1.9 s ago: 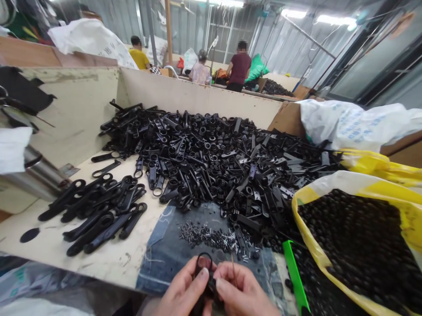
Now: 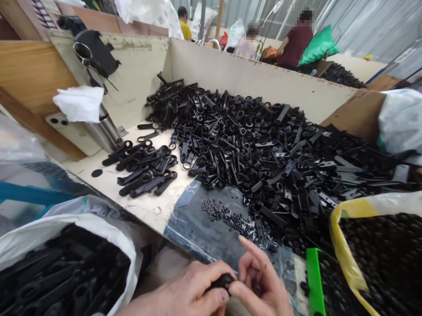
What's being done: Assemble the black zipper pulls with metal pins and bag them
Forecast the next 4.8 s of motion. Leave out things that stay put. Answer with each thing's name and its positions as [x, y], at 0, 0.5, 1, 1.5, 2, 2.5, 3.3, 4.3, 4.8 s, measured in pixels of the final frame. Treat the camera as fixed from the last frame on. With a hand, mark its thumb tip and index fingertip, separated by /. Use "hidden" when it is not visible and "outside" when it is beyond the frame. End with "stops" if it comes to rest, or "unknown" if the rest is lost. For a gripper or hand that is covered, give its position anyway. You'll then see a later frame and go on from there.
black zipper pull with ring end: [221, 283] [201, 252] [200, 255] [194, 243] [196, 224] [192, 217] [203, 216] hidden hidden
thin metal pin tool: hidden hidden [232, 242] [241, 242] [213, 218] [215, 217] hidden hidden hidden
small round black cap: [226, 280] [209, 245] [207, 248] [202, 235] [202, 219] [196, 211] [207, 214] hidden hidden
left hand: [220, 287]/[234, 291] [212, 266]/[211, 257] [210, 265]/[208, 253] [205, 243]/[201, 232] [214, 231]/[202, 230] [201, 219]/[199, 221] [201, 215]/[202, 223] unknown
right hand: [231, 277]/[234, 244] [217, 243]/[210, 238] [213, 250]/[208, 243] [225, 250]/[221, 237] [215, 216]/[209, 220] [217, 218]/[212, 222] [232, 228]/[223, 233] unknown

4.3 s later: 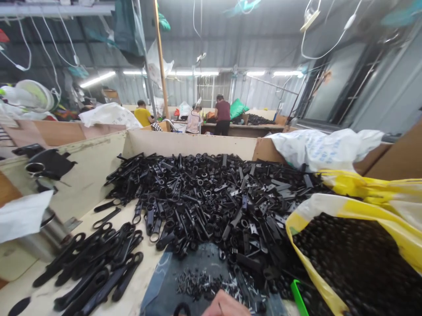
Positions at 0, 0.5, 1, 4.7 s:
black zipper pull with ring end: hidden hidden outside [153, 283]

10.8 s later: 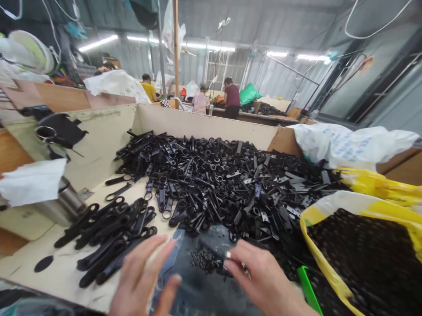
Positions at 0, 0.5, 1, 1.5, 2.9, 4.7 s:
black zipper pull with ring end: [212, 243] [211, 270] [210, 306] [213, 311] outside [178, 296]
thin metal pin tool: [228, 255] [235, 232] [249, 236] [243, 267] hidden hidden
small round black cap: hidden hidden hidden [238, 287] outside [186, 286]
right hand: [223, 257]/[226, 270] [239, 237]/[234, 234] [245, 240]/[248, 249] [240, 276]/[241, 288] outside unknown

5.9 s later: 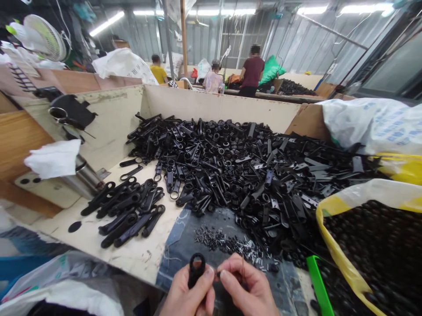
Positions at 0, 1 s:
black zipper pull with ring end: [195, 274] [209, 283]
small round black cap: [197, 262] [209, 265]
left hand: [215, 264]/[208, 304] [228, 265]/[218, 299]
right hand: [223, 271]/[215, 277] [231, 279]/[226, 274]

